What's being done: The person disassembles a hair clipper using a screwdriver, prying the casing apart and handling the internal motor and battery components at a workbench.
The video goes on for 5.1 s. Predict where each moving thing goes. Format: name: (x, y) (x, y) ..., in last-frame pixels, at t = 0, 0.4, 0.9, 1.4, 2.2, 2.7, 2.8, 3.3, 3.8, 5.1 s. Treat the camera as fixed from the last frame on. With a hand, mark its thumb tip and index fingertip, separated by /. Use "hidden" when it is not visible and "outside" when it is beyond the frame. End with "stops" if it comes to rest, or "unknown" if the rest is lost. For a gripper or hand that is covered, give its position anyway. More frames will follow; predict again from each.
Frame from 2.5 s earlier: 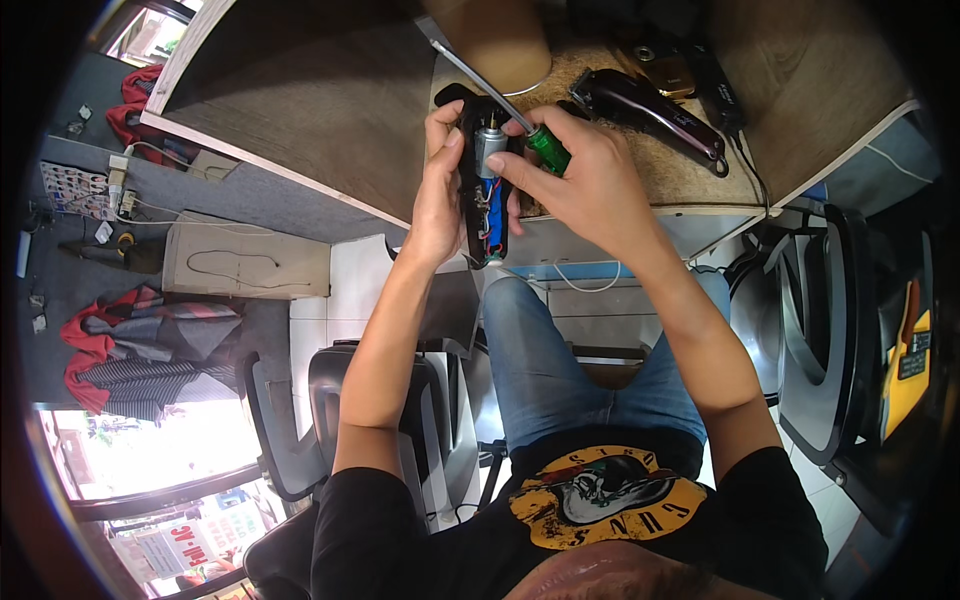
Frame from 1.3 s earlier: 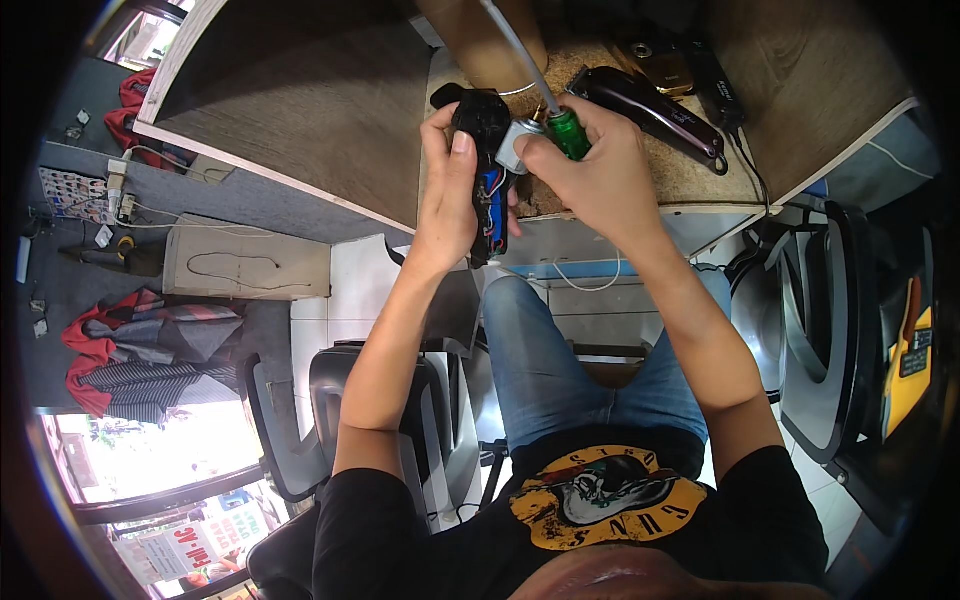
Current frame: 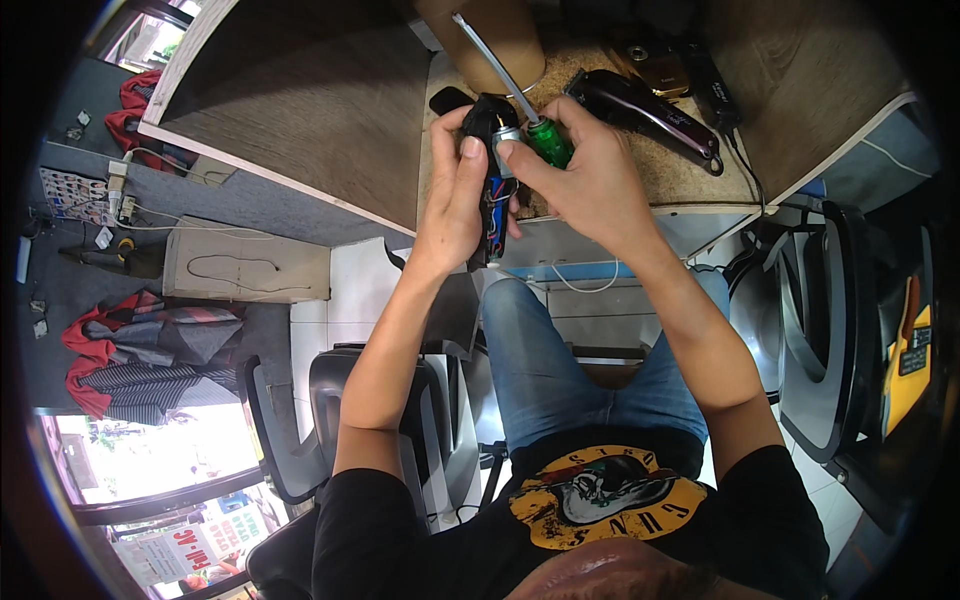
opened black hair clipper with motor and blue battery: (494, 183) (495, 182) (488, 179) (489, 179) (484, 189) (477, 188) (476, 189) (479, 191) (467, 192) (477, 186)
green-handled screwdriver: (533, 118) (526, 120) (528, 120) (527, 118) (525, 119) (519, 125) (517, 126) (515, 128) stops
left hand: (475, 137)/(484, 119) (475, 137)/(482, 118) (505, 157)/(486, 118) (514, 185)/(489, 117) (493, 176)/(482, 119) (478, 185)/(484, 116) (475, 183)/(485, 113) (474, 179)/(486, 118) (451, 162)/(487, 117) (468, 153)/(490, 120)
right hand: (508, 152)/(532, 147) (507, 148)/(534, 146) (512, 145)/(533, 145) (510, 145)/(527, 133) (503, 145)/(513, 129) (500, 179)/(506, 135) (502, 180)/(512, 133) (498, 180)/(514, 129) (504, 179)/(506, 139) (509, 174)/(514, 121)

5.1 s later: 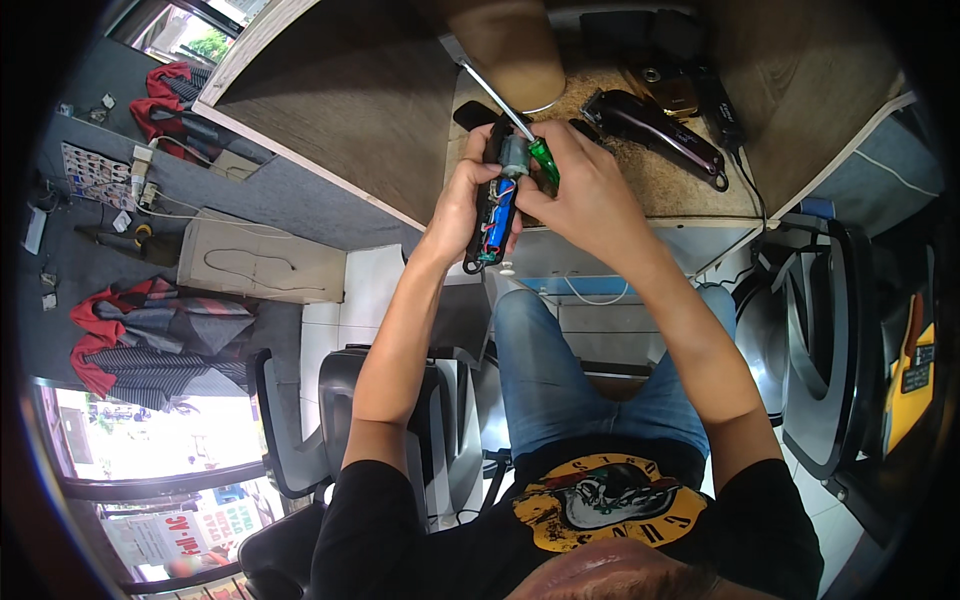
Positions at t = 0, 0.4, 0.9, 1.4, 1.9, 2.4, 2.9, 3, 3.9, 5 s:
green-handled screwdriver: (530, 136) (532, 137) (528, 139) (529, 138) (530, 141) (542, 129) (562, 119) (561, 119) (555, 123) (553, 126)
left hand: (489, 163)/(511, 134) (489, 166)/(513, 131) (495, 164)/(516, 133) (490, 161)/(510, 135) (490, 164)/(512, 138) (472, 156)/(510, 131) (463, 151)/(512, 131) (463, 150)/(513, 132) (492, 183)/(521, 137) (505, 197)/(522, 140)
right hand: (527, 185)/(534, 135) (524, 181)/(534, 141) (519, 181)/(540, 139) (517, 176)/(536, 136) (516, 178)/(538, 144) (513, 171)/(532, 143) (534, 145)/(543, 134) (532, 144)/(545, 131) (535, 147)/(537, 136) (535, 152)/(537, 141)

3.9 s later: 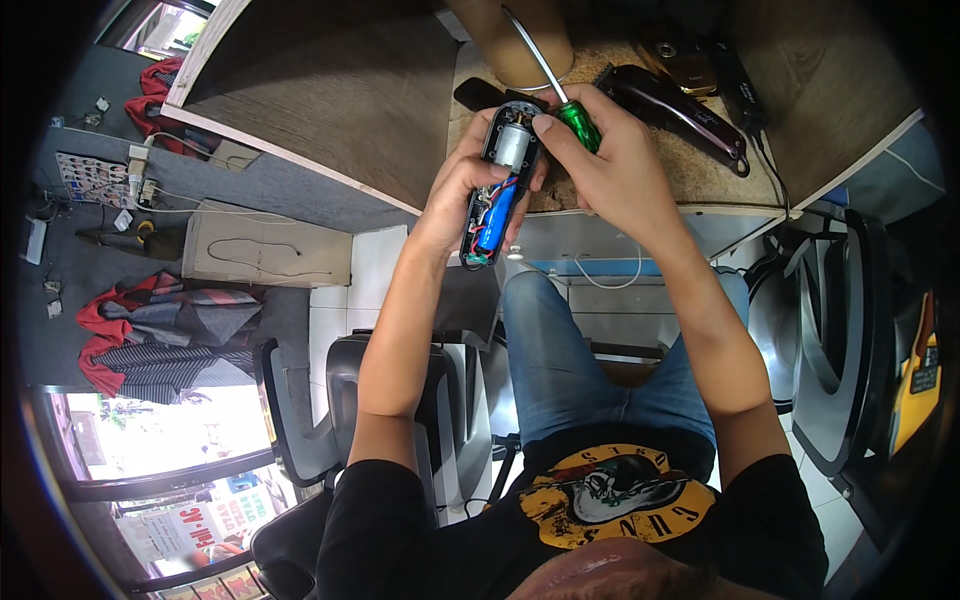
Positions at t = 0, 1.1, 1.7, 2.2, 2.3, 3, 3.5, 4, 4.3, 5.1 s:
left hand: (496, 166)/(527, 116) (511, 181)/(529, 119) (526, 191)/(527, 110) (533, 190)/(526, 109) (533, 190)/(526, 108) (517, 187)/(527, 110) (516, 186)/(528, 113) (490, 165)/(527, 109) (516, 189)/(530, 114) (517, 170)/(524, 116)
right hand: (542, 126)/(545, 115) (542, 132)/(544, 119) (540, 131)/(543, 113) (542, 128)/(546, 109) (542, 128)/(546, 109) (551, 135)/(545, 109) (551, 141)/(546, 113) (552, 142)/(542, 110) (552, 143)/(544, 109) (546, 137)/(556, 92)

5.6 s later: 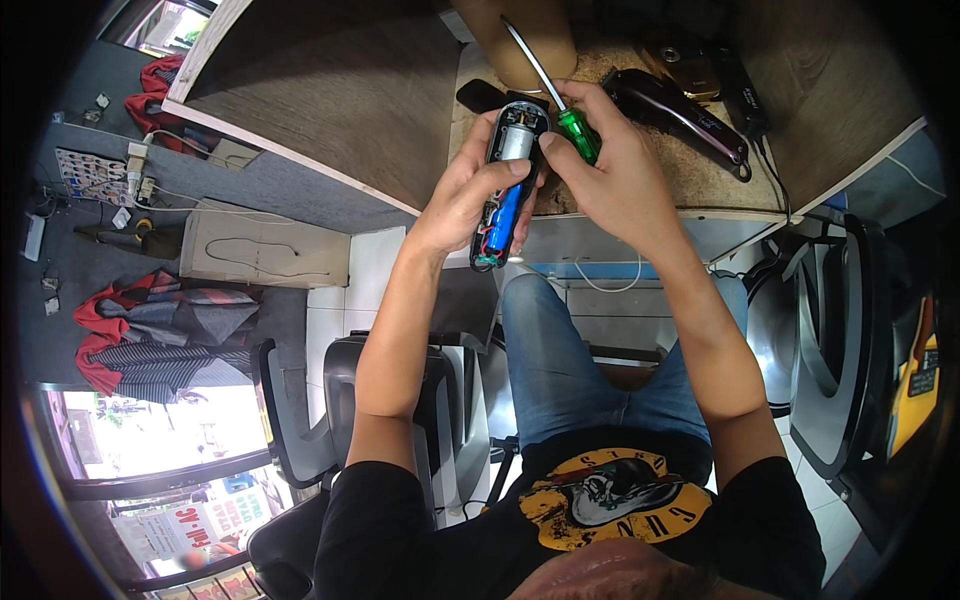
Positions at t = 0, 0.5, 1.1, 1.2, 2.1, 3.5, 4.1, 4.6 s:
green-handled screwdriver: (562, 108) (556, 111) (552, 121) (548, 122) (528, 136) stops
left hand: (522, 168)/(526, 124) (475, 137)/(527, 122) (490, 142)/(511, 97) (489, 140)/(509, 96) (498, 142)/(512, 104) (477, 142)/(509, 106) (485, 145)/(504, 99) (478, 142)/(505, 102)
right hand: (550, 138)/(559, 95) (537, 148)/(550, 104) (532, 162)/(537, 113) (531, 166)/(537, 113) (536, 165)/(553, 125) (539, 167)/(542, 114) (532, 161)/(553, 132) (523, 163)/(544, 142)

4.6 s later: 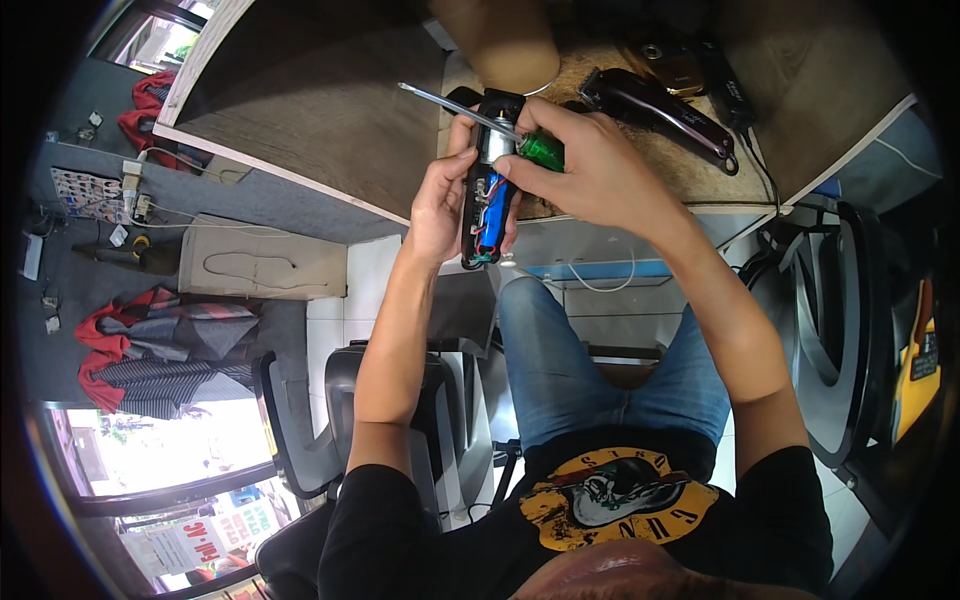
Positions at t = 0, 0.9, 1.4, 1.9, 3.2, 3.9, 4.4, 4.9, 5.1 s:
green-handled screwdriver: (518, 138) (544, 106) (545, 107) (547, 105) (548, 107) (533, 119) (521, 131) (513, 138) (511, 139)
left hand: (464, 150)/(490, 108) (476, 144)/(509, 134) (477, 146)/(518, 176) (493, 159)/(502, 120) (460, 138)/(528, 155) (468, 136)/(487, 98) (467, 135)/(502, 114) stops
right hand: (509, 168)/(530, 147) (539, 132)/(539, 125) (539, 130)/(539, 123) (540, 128)/(542, 118) (542, 131)/(546, 124) (519, 149)/(522, 111) (519, 161)/(517, 112) (521, 165)/(538, 123) (518, 167)/(541, 125)

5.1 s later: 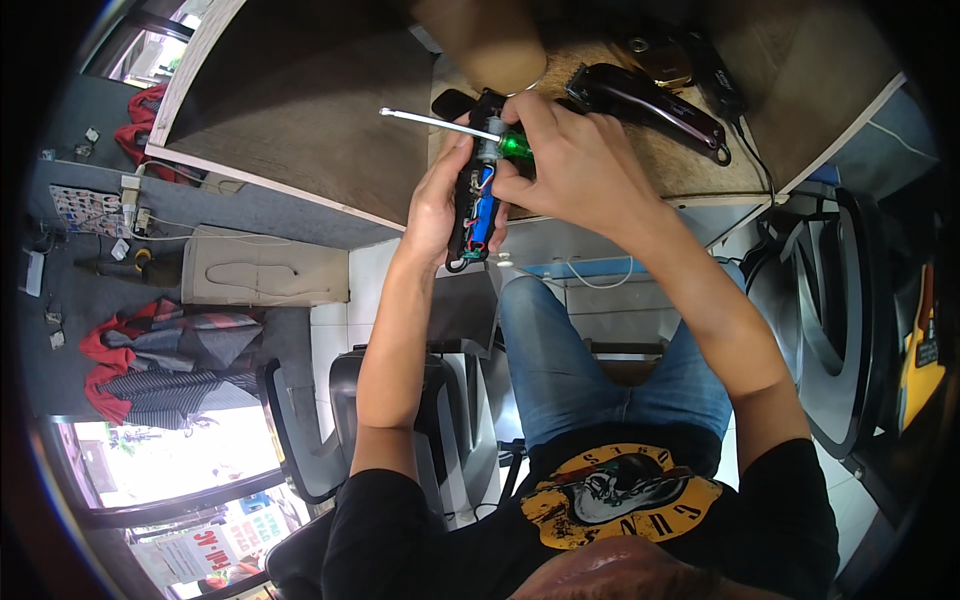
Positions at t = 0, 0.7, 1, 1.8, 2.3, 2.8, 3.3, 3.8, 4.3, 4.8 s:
opened black hair clipper with motor and blue battery: (477, 181) (475, 184) (475, 187) (465, 190) (523, 215) (545, 236) (566, 265) (576, 271) (567, 268) (567, 267)
green-handled screwdriver: (498, 139) (499, 142) (497, 147) (553, 104) (693, 294) (723, 252) (782, 296) (745, 332) (748, 364) (742, 381)
left hand: (462, 140)/(490, 111) (460, 145)/(491, 117) (456, 149)/(491, 122) (409, 157)/(476, 120) (449, 171)/(534, 118) (472, 209)/(554, 164) (483, 226)/(580, 190) (464, 233)/(606, 240) (518, 235)/(584, 163) (524, 236)/(578, 161)
right hand: (507, 167)/(528, 124) (510, 175)/(521, 122) (507, 183)/(526, 133) (527, 122)/(548, 82) (718, 315)/(720, 281) (764, 326)/(772, 306) (868, 357)/(895, 279) (795, 408)/(901, 354) (741, 438)/(870, 431) (734, 466)/(845, 488)

